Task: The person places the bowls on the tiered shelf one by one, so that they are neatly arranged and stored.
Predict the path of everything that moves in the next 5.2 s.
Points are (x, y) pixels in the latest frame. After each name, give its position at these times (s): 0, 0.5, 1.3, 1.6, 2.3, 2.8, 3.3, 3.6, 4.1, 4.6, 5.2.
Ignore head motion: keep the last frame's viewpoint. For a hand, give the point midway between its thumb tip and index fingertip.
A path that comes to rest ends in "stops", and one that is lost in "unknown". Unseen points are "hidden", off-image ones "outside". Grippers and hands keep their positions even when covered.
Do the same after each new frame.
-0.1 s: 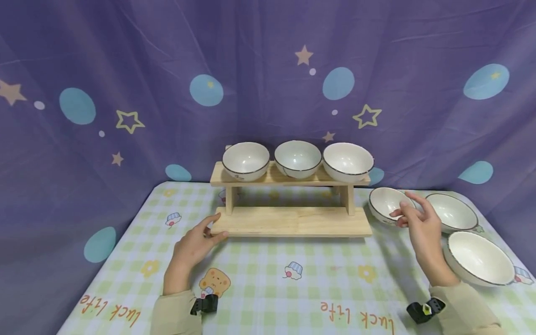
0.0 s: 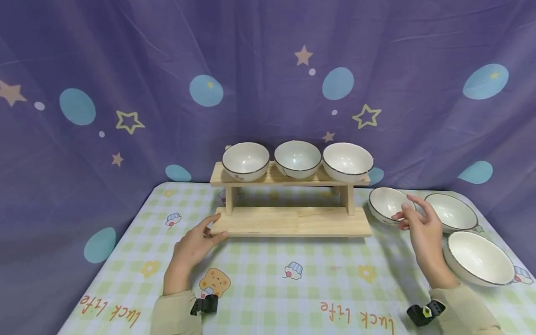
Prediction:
white bowl with dark rim: (390, 205) (390, 205) (390, 205) (390, 205) (391, 206) (392, 206) (394, 208) (394, 209) (396, 212) (398, 214) (387, 214)
right hand: (399, 199) (404, 210) (408, 212) (408, 211) (405, 211) (406, 215) (402, 219) (401, 221) (403, 225) (407, 224) (397, 226)

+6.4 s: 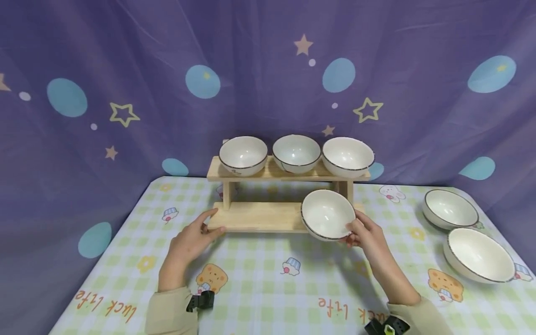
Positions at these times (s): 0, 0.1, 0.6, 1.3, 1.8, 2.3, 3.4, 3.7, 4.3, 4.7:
white bowl with dark rim: (327, 215) (323, 215) (302, 214) (278, 212) (258, 208) (254, 205) (249, 204) stops
right hand: (342, 215) (338, 215) (318, 213) (293, 210) (274, 204) (268, 203) (262, 203) (261, 202) (263, 205) (271, 209)

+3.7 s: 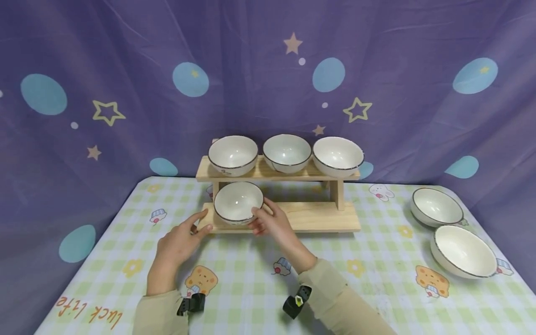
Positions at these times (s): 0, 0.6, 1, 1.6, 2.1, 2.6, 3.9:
right hand: (252, 202) (253, 205) (262, 209) (293, 220) (336, 224) (376, 219) (474, 227)

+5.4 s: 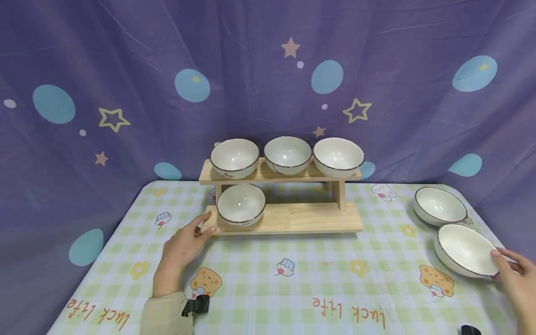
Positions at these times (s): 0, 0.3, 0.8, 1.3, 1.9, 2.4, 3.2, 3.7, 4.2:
white bowl with speckled rim: (468, 251) (468, 251) (468, 250) (469, 249) (453, 242) (430, 237) (394, 228) (372, 223) (349, 223)
right hand: (486, 245) (492, 253) (494, 256) (494, 253) (475, 245) (444, 236) (409, 229) (389, 226) (364, 224)

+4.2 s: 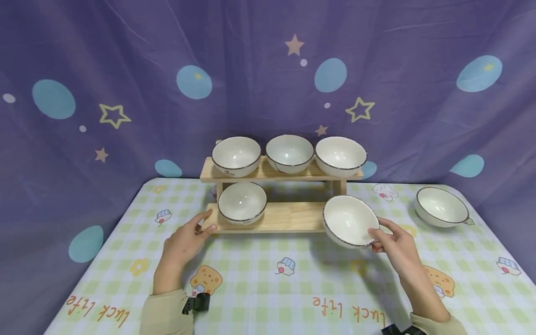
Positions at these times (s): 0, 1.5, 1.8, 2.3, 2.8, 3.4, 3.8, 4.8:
white bowl with speckled rim: (351, 222) (297, 210) stops
right hand: (366, 224) (310, 210) (308, 209) (312, 209) (342, 196) (379, 193) (399, 196) (448, 211)

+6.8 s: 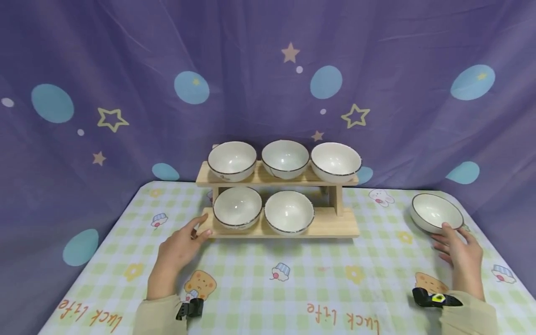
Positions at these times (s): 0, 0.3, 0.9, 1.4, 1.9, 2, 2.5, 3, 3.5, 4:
greenish white bowl with dark rim: (436, 213) (437, 213) (437, 214) (437, 217) (431, 212) (430, 211) (421, 209) (407, 212) (386, 213) (364, 212)
right hand: (446, 224) (444, 223) (437, 222) (440, 231) (438, 226) (438, 225) (434, 224) (418, 219) (404, 215) (382, 213)

